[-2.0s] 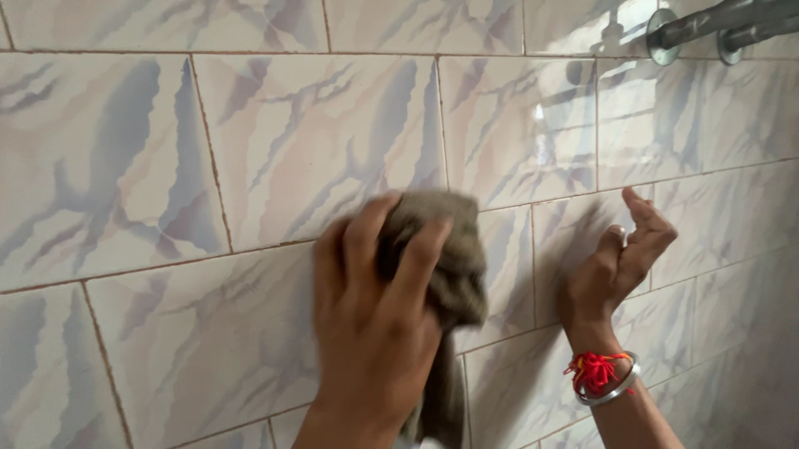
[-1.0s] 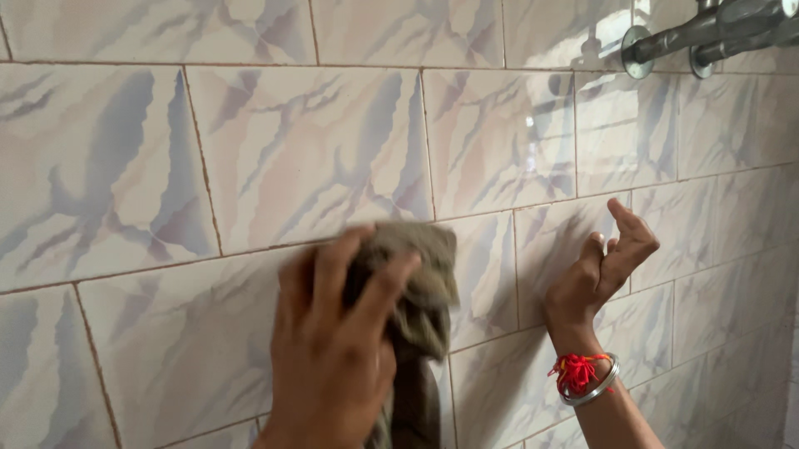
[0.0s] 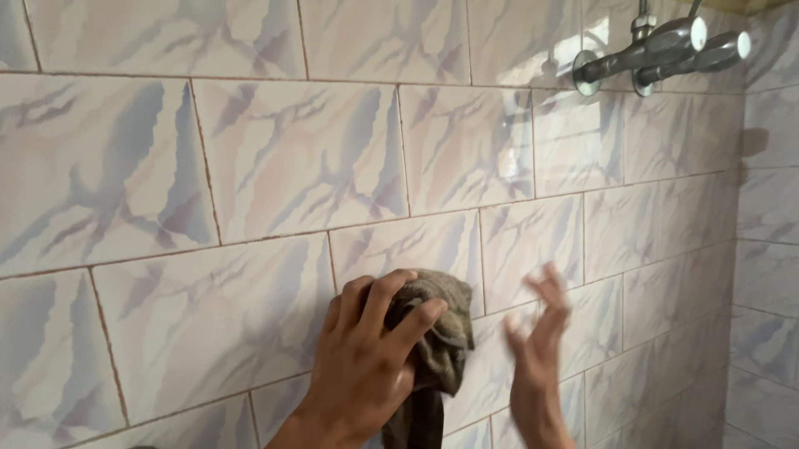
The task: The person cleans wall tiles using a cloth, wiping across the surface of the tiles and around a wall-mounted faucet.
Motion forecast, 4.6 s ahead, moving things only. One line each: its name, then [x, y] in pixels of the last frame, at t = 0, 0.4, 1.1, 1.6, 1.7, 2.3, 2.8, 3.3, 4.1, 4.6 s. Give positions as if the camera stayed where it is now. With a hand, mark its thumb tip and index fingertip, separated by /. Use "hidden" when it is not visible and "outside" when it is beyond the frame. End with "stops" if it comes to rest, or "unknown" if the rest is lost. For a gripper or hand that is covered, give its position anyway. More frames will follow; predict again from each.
olive-gray cleaning cloth: [432, 332] [536, 323] [518, 250] [576, 247] [566, 217] [550, 286] [547, 218] [552, 285] [526, 294] [560, 227]
left hand: [399, 356]/[437, 307] [513, 340]/[535, 281] [498, 247]/[489, 203] [502, 251]/[493, 217] [501, 251]/[491, 215] [505, 250]/[494, 215] [508, 251]/[495, 216] [506, 251]/[492, 214] [499, 250]/[487, 211] [510, 259]/[486, 206]
right hand: [502, 321]/[531, 282] [502, 341]/[573, 302] [493, 279]/[507, 249] [564, 252]/[604, 228] [549, 221]/[589, 197] [539, 318]/[568, 276] [537, 249]/[562, 204] [540, 316]/[571, 275] [507, 318]/[529, 290] [549, 248]/[581, 209]

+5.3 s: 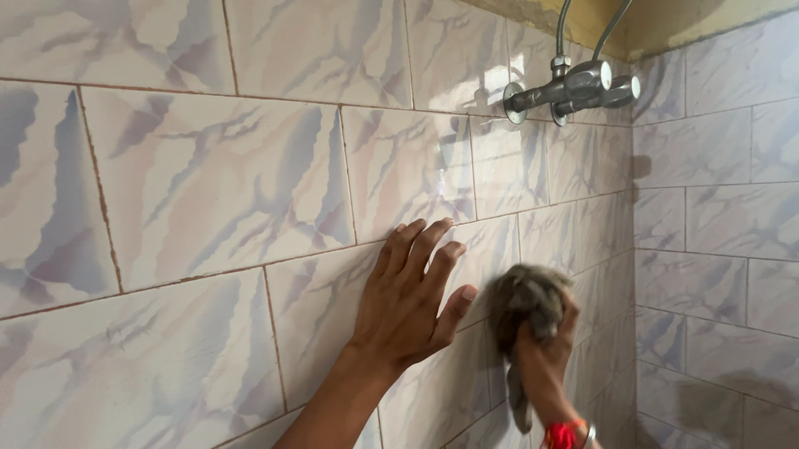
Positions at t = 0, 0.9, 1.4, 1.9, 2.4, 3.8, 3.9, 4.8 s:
olive-gray cleaning cloth: [528, 307] [564, 293] [569, 224] [569, 276] [575, 225] [544, 231] [543, 252] [569, 226]
left hand: [474, 287]/[457, 248] [505, 262]/[492, 234] [513, 273]/[502, 243] [508, 274]/[498, 245] [500, 278]/[488, 249] stops
right hand: [523, 322]/[552, 286] [558, 315]/[587, 278] [563, 235]/[590, 204] [562, 286]/[590, 260] [572, 232]/[598, 204] [542, 254]/[552, 220] [537, 274]/[550, 242] [563, 242]/[583, 207]

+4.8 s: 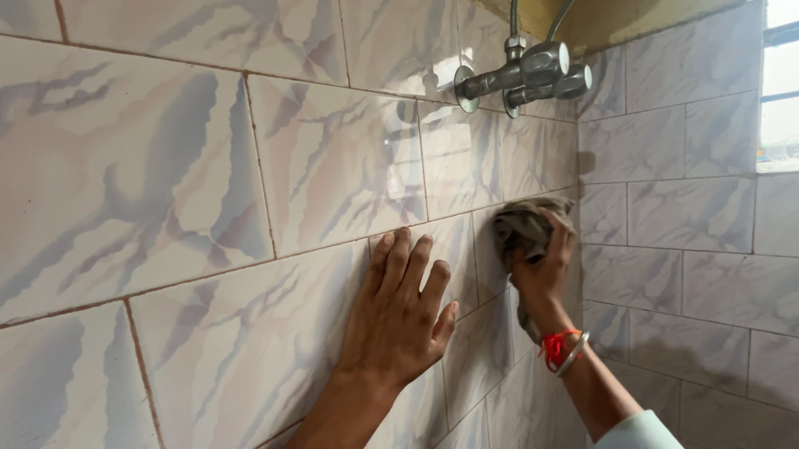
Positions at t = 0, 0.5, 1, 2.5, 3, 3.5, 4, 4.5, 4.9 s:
olive-gray cleaning cloth: [529, 229] [528, 289] [524, 222] [521, 270] [497, 352] [487, 414] [509, 378] [488, 348] [482, 406]
left hand: [454, 303]/[437, 265] [454, 306]/[438, 265] [448, 308]/[433, 266] [444, 311]/[438, 271] [450, 322]/[449, 287] [459, 425]/[452, 402] [448, 437]/[433, 408] [450, 436]/[432, 401] [437, 437]/[414, 395]
right hand: [523, 247]/[544, 209] [529, 304]/[547, 269] [518, 246]/[538, 203] [518, 288]/[540, 249] [494, 363]/[522, 330] [458, 437]/[490, 404] [509, 388]/[532, 357] [482, 374]/[498, 334] [473, 422]/[498, 394]

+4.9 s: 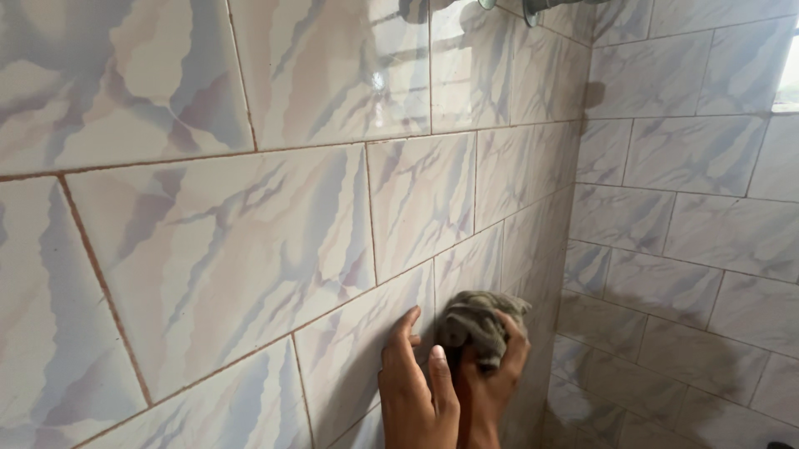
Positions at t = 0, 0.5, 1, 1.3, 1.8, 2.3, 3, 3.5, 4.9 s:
olive-gray cleaning cloth: [479, 324] [504, 246] [475, 313] [501, 301] [481, 272] [501, 314] [479, 309] [503, 263] [457, 300]
left hand: [435, 350]/[412, 310] [438, 355]/[409, 312] [429, 357]/[411, 317] [432, 359]/[411, 318] [438, 359]/[415, 320] [443, 361]/[419, 320] [449, 363]/[423, 322] [443, 367]/[416, 324] [438, 377]/[406, 331]
right hand: [469, 339]/[497, 313] [494, 268]/[518, 233] [466, 335]/[490, 301] [492, 317]/[518, 285] [474, 298]/[492, 261] [492, 323]/[520, 297] [475, 330]/[494, 297] [494, 281]/[519, 248] [460, 325]/[466, 291]

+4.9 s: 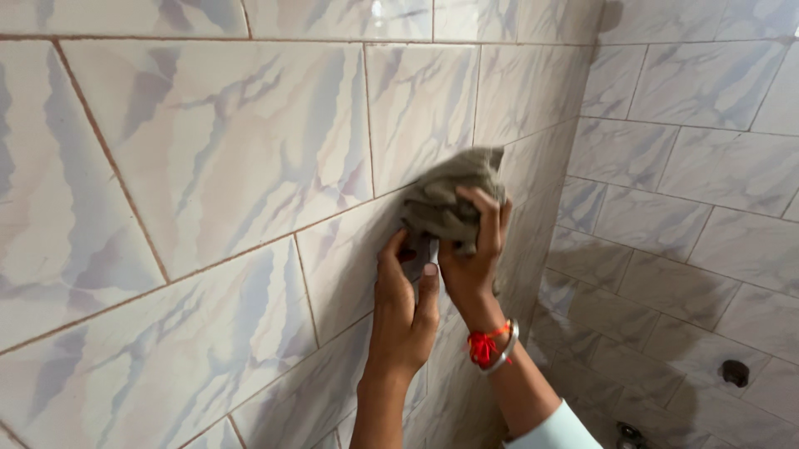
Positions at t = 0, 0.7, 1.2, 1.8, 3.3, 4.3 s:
olive-gray cleaning cloth: [452, 202] [493, 145] [505, 224] [445, 180] [321, 285] [346, 236]
left hand: [431, 263]/[403, 230] [431, 264]/[410, 229] [435, 266]/[414, 232] [331, 275]/[315, 248] [233, 321]/[224, 289] [225, 308]/[211, 272]
right hand: [453, 227]/[461, 192] [489, 170]/[508, 131] [503, 232]/[526, 205] [424, 223]/[470, 149] [311, 315]/[331, 272] [352, 275]/[372, 212]

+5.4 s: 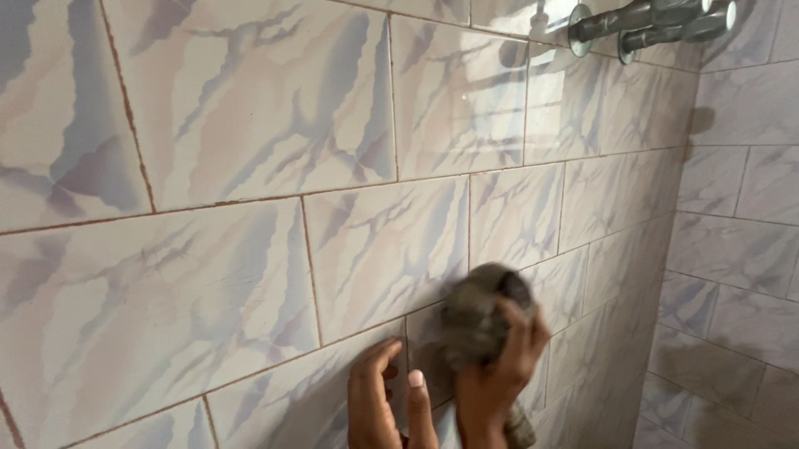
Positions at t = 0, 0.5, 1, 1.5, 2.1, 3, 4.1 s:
olive-gray cleaning cloth: [486, 317] [460, 391] [508, 313] [469, 396] [520, 306] [508, 351] [353, 399]
left hand: [412, 367]/[393, 345] [403, 377]/[389, 356] [403, 381]/[386, 355] [411, 385]/[391, 360] [412, 386]/[394, 361] [401, 393]/[389, 374] outside/[149, 435]
right hand: [473, 336]/[501, 301] [462, 406]/[485, 378] [501, 336]/[528, 299] [472, 403]/[487, 375] [520, 320]/[540, 285] [508, 363]/[543, 328] [342, 394]/[406, 363]

